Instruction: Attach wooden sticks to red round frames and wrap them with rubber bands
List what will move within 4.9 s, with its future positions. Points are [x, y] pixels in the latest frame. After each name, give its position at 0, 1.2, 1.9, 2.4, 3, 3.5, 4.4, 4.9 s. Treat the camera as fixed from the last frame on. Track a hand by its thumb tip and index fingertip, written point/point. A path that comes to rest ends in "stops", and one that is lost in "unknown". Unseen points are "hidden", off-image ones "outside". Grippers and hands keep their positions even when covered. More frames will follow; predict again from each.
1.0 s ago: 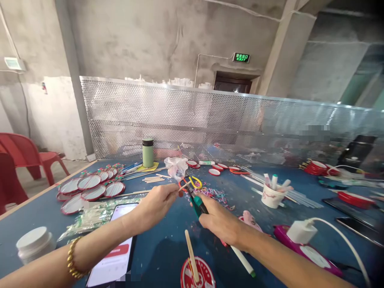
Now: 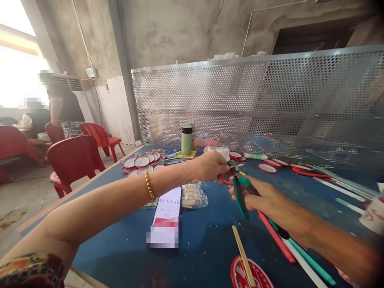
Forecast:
green-handled cutting pliers: [239, 184] [245, 197] [235, 190] [234, 190] [234, 192] [231, 192] [226, 197] [227, 199]
thin wooden stick: [234, 166] [237, 181] [227, 176] [227, 177] [229, 178] [227, 179] [215, 182] hidden
left hand: [229, 169]/[226, 181] [236, 187]/[234, 195] [224, 182]/[225, 189] [222, 182]/[225, 189] [226, 184]/[224, 192] [223, 184]/[224, 192] [209, 186]/[211, 193] unknown
right hand: [247, 201]/[230, 187] [253, 215]/[240, 193] [239, 208]/[235, 200] [238, 210]/[233, 201] [239, 210]/[233, 203] [238, 210]/[231, 202] [223, 205]/[223, 208] [224, 203]/[223, 205]

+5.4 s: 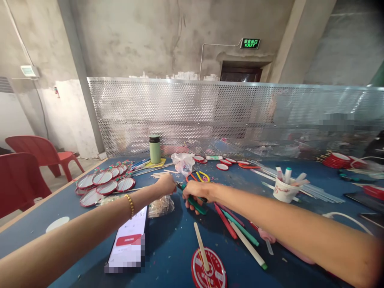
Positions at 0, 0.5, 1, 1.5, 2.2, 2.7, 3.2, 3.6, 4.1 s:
green-handled cutting pliers: [189, 194] [191, 193] [191, 193] [192, 189] [201, 166] [197, 169] [196, 166] [202, 164] [216, 152]
right hand: [184, 200]/[184, 202] [185, 196]/[186, 199] [188, 200]/[187, 200] [193, 196]/[187, 195] [194, 172]/[195, 169] [186, 175]/[189, 170] [185, 177]/[186, 172] [189, 171]/[193, 166] [204, 155]/[203, 151]

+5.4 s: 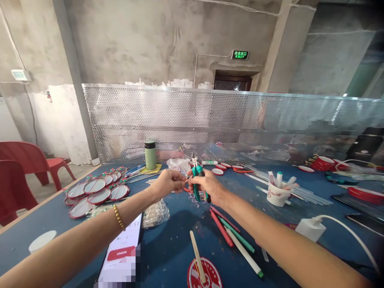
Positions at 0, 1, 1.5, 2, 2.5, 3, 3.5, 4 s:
green-handled cutting pliers: [197, 174] [207, 172] [205, 192] [198, 204] [195, 203] [194, 203] [196, 204] [197, 206]
thin wooden stick: hidden [173, 191] [177, 190] [185, 182] [186, 187] [186, 188] [189, 189] [191, 191]
left hand: [186, 185]/[187, 184] [185, 171]/[186, 165] [168, 189]/[171, 190] [175, 189]/[180, 192] [175, 194]/[180, 196] [176, 194]/[182, 196] stops
right hand: [190, 182]/[189, 175] [199, 177]/[199, 174] [196, 192]/[199, 196] [193, 210]/[192, 211] [189, 210]/[190, 212] [190, 210]/[190, 213] [191, 212]/[191, 215] [193, 212]/[193, 217]

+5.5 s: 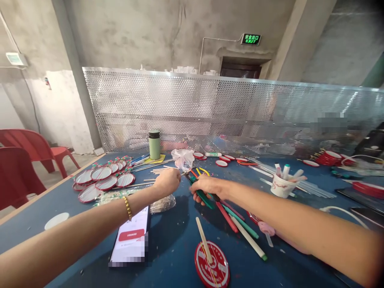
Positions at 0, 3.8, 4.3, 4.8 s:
green-handled cutting pliers: [197, 186] hidden [247, 204] [228, 204]
thin wooden stick: [183, 174] [185, 201] [187, 200] [197, 175]
left hand: [176, 178]/[179, 183] [170, 156]/[167, 156] [181, 199]/[182, 203] [195, 181]/[196, 178]

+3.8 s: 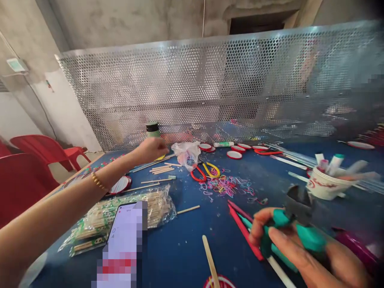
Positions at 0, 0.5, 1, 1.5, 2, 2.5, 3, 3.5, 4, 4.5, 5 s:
green-handled cutting pliers: hidden [286, 237] [249, 230] [223, 222] [218, 223] [220, 225] [221, 225] [219, 229] [218, 229] [215, 219] [202, 200]
thin wooden stick: [188, 210] [191, 208] [200, 180] [201, 186] [204, 190] [206, 191] [202, 195] [205, 195] [205, 194] [198, 185] hidden
left hand: [167, 153]/[164, 153] [181, 210]/[183, 214] [196, 194]/[197, 188] [194, 199]/[194, 199] [193, 203]/[198, 206] [197, 205]/[198, 210] [196, 193]/[193, 201] [199, 208]/[190, 234] [198, 210]/[190, 234] [187, 196]/[192, 204] [179, 192]/[183, 194]

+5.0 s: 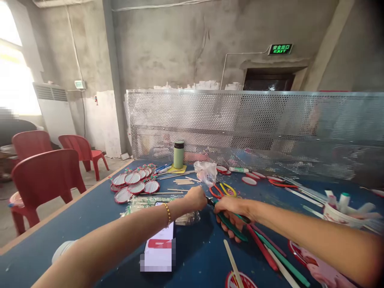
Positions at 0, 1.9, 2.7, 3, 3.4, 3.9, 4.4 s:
green-handled cutting pliers: [223, 212] [227, 204] [234, 199] [243, 201] [255, 212] [258, 192] [256, 174]
right hand: [214, 212]/[217, 216] [220, 203]/[220, 210] [222, 204]/[225, 208] [235, 214]/[229, 218] [253, 240]/[263, 251] [242, 196]/[249, 203] [240, 173]/[246, 183]

